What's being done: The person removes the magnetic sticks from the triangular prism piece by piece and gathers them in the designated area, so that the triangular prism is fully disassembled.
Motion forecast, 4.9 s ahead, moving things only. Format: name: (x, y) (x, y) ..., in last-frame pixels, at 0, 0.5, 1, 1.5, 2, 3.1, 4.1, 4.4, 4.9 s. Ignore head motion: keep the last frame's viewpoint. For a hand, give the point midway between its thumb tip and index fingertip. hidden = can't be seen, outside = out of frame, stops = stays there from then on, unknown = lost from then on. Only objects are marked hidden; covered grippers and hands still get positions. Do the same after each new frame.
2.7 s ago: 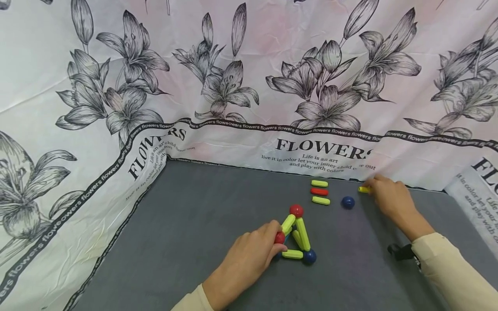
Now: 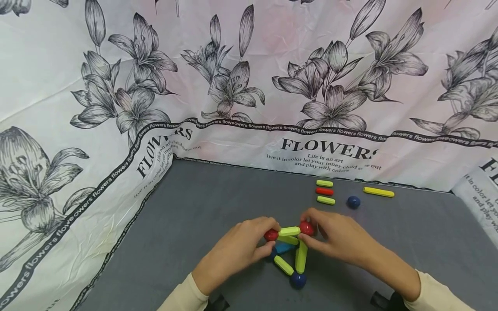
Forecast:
red magnetic ball: (307, 228) (305, 229) (306, 229) (308, 229) (309, 228) (329, 216) (358, 214) stops
right hand: (303, 230) (300, 229) (299, 230) (301, 230) (303, 229) (323, 215) (356, 215) stops

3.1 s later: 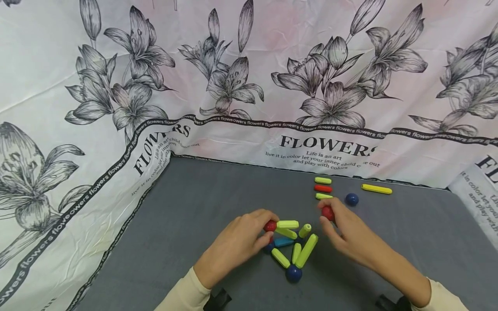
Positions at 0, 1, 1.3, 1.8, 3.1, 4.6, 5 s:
red magnetic ball: (328, 213) (357, 211) stops
short lime-green magnetic stick: (304, 231) (304, 231) (304, 231) (304, 231) (304, 231) (307, 230) (322, 217)
right hand: (322, 212) (355, 212) (353, 212) (354, 211) (314, 234) (304, 235) (319, 219)

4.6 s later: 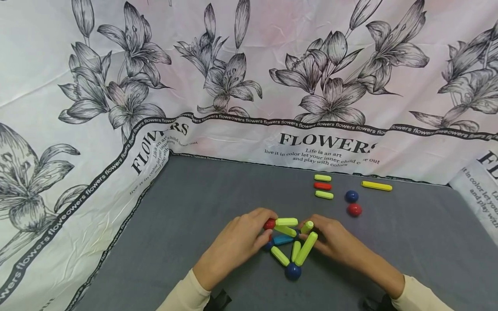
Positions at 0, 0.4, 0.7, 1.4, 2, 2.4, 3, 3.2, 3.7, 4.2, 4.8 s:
short lime-green magnetic stick: (307, 228) (321, 215) (325, 209) (327, 204) stops
right hand: (304, 233) (319, 217) (324, 206) (333, 206) (330, 204) (330, 204) (330, 204) (331, 205) (330, 204) (315, 207) (284, 228)

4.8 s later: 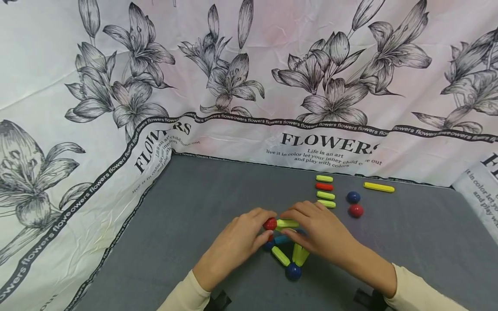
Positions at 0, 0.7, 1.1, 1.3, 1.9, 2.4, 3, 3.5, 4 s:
short lime-green magnetic stick: (287, 223) (286, 224) (289, 224) (299, 217) (326, 204) (328, 210) stops
right hand: (285, 227) (281, 226) (285, 227) (293, 220) (328, 207) (332, 212) (330, 215) stops

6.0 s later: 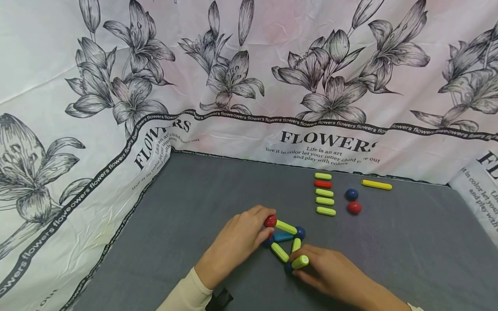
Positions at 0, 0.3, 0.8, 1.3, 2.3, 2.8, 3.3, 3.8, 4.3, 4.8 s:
long lime-green magnetic stick: (300, 262) (301, 263) (301, 266) (309, 259) (357, 209) (375, 198) (378, 193) stops
right hand: (295, 268) (294, 269) (294, 269) (302, 266) (358, 217) (381, 203) (383, 195) stops

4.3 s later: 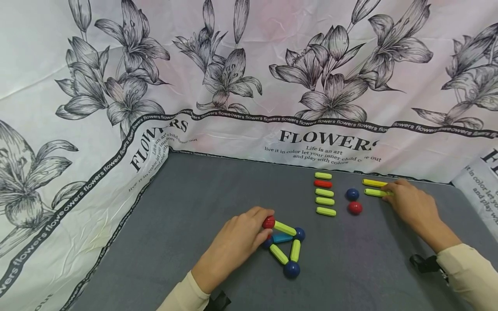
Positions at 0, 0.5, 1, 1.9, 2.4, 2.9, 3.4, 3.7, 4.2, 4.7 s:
red magnetic ball: (269, 223) (269, 222) (269, 222) (268, 223) (270, 222) (272, 227) (272, 227) (272, 227) (297, 211) (350, 216)
magnetic stick-and-ball prism frame: (285, 244) (285, 244) (285, 244) (284, 246) (283, 253) (284, 259) (284, 260) (284, 260) (285, 255) (286, 256)
left hand: (277, 223) (277, 223) (277, 223) (277, 223) (276, 235) (277, 235) (278, 237) stops
right hand: (385, 194) (383, 193) (335, 217) (296, 271) (287, 271) (273, 228) (272, 229) (272, 227) (295, 211) (348, 216)

